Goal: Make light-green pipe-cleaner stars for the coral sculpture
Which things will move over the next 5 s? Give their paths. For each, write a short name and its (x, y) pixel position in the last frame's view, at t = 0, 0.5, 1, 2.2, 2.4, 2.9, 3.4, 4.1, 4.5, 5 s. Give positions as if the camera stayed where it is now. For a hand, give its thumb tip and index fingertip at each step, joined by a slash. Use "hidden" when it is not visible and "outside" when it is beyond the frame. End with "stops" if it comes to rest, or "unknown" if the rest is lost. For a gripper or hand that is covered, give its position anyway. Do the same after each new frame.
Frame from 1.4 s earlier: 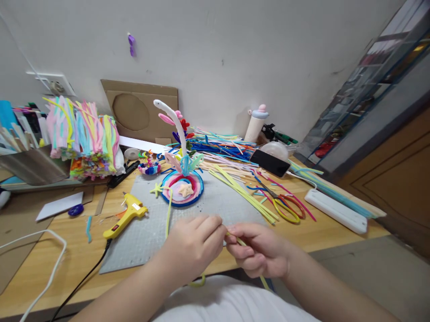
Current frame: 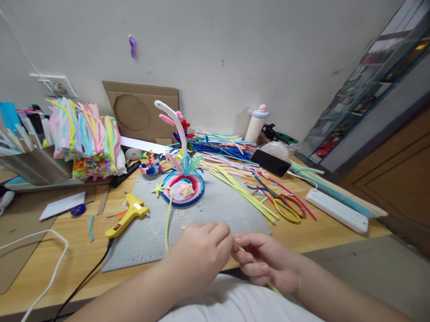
light-green pipe-cleaner star with long tail: (167, 224) (166, 224) (166, 224) (165, 225) (166, 225) (174, 223) stops
left hand: (227, 247)/(225, 252) (225, 241)/(226, 248) (220, 246)/(221, 249) (225, 245)/(224, 251) (225, 244)/(225, 249) (220, 250)/(223, 251) (220, 243)/(222, 249) (223, 252)/(225, 258) (225, 255)/(228, 262) (226, 254)/(227, 262)
right hand: (234, 241)/(245, 253) (231, 235)/(239, 241) (229, 254)/(240, 265) (232, 242)/(239, 252) (230, 241)/(238, 246) (233, 248)/(240, 257) (233, 243)/(236, 249) (235, 252)/(242, 252) (237, 257)/(246, 270) (236, 249)/(244, 255)

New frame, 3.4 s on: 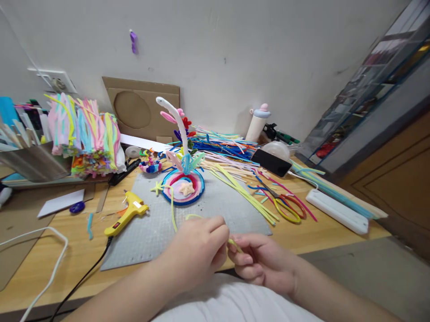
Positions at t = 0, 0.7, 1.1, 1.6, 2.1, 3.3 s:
left hand: (221, 243)/(223, 249) (224, 252)/(226, 258) (226, 255)/(228, 262) (227, 254)/(228, 262) (230, 255)/(232, 259) (226, 257)/(227, 260)
right hand: (234, 243)/(237, 249) (236, 252)/(243, 252) (237, 257)/(247, 271) (237, 249)/(245, 256) (238, 249)/(243, 254) (241, 257)/(249, 270)

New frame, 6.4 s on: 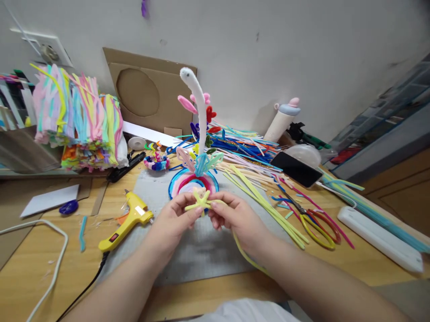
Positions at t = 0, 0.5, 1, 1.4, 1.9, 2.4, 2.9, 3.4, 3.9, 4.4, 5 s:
light-green pipe-cleaner star with long tail: (202, 202) (200, 206) (205, 211) (205, 211) (206, 213) (213, 226) (205, 213) (211, 220) (205, 214) (206, 212) (211, 226)
left hand: (206, 207)/(201, 200) (205, 209)/(204, 212) (210, 216)/(208, 213) (211, 216)/(211, 209) (215, 217)/(208, 219) (217, 233)/(214, 228) (212, 216)/(203, 213) (218, 222)/(213, 222) (209, 211)/(203, 214) (211, 213)/(204, 210) (217, 231)/(214, 228)
right hand: (210, 202)/(207, 202) (211, 216)/(205, 216) (214, 213)/(213, 211) (215, 221)/(218, 224) (218, 223)/(212, 226) (219, 222)/(214, 225) (216, 219)/(210, 222) (216, 220)/(214, 222) (212, 229)/(209, 230) (218, 223)/(213, 226) (219, 222)/(217, 223)

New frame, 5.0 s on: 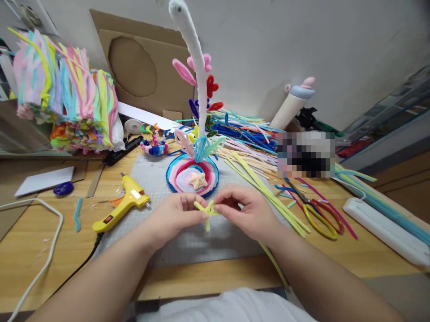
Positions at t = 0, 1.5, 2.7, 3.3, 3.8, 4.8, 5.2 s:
light-green pipe-cleaner star with long tail: (208, 211) (205, 200) (202, 197) (205, 212) (209, 222) (206, 200) (207, 200)
left hand: (213, 216)/(210, 213) (209, 203)/(204, 204) (205, 195)/(201, 198) (213, 212)/(206, 213) (211, 219)/(209, 220) (212, 204)/(203, 201) (215, 206)/(206, 200)
right hand: (216, 207)/(214, 208) (210, 205)/(210, 204) (209, 207)/(204, 201) (216, 215)/(212, 217) (218, 222)/(210, 225) (209, 203)/(212, 205) (210, 204)/(213, 206)

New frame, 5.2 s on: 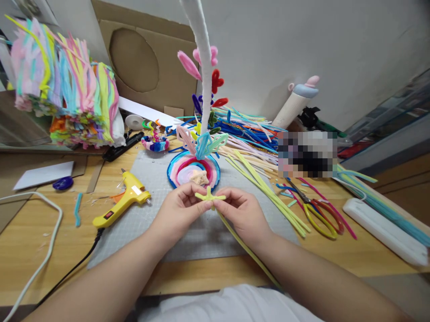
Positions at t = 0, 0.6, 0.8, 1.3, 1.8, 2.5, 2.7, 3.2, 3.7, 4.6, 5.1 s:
left hand: (218, 203)/(208, 198) (215, 205)/(212, 204) (213, 205)/(210, 203) (216, 203)/(209, 203) (216, 202)/(208, 200) (215, 199)/(207, 201) (217, 201)/(208, 202) (217, 203)/(208, 205) (214, 205)/(207, 207) (217, 201)/(211, 197) (209, 198)/(205, 195)
right hand: (212, 202)/(215, 204) (214, 200)/(217, 205) (212, 201)/(214, 206) (212, 201)/(211, 204) (212, 201)/(215, 201) (210, 201)/(214, 202) (209, 202)/(216, 202) (212, 205)/(219, 206) (214, 208)/(215, 203) (212, 198)/(216, 201) (213, 209)/(208, 210)

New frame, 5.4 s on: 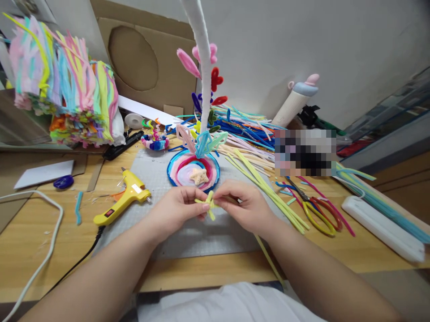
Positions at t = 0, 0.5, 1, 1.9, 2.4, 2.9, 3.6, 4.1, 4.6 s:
light-green pipe-cleaner star with long tail: (208, 204) (209, 199) (210, 198) (206, 194) (210, 197) (209, 199) (207, 194) (206, 191) (208, 201)
left hand: (214, 208)/(211, 206) (212, 200)/(205, 198) (215, 203)/(208, 198) (212, 196)/(206, 189) (210, 199)/(210, 197) (211, 201)/(210, 202) (213, 195)/(208, 196) (210, 195)/(206, 191) (213, 207)/(210, 203)
right hand: (218, 201)/(213, 204) (215, 203)/(209, 207) (211, 201)/(210, 202) (211, 200)/(216, 200) (214, 199)/(212, 199) (213, 201)/(212, 202) (215, 195)/(212, 194) (213, 195)/(218, 198) (219, 202)/(216, 204)

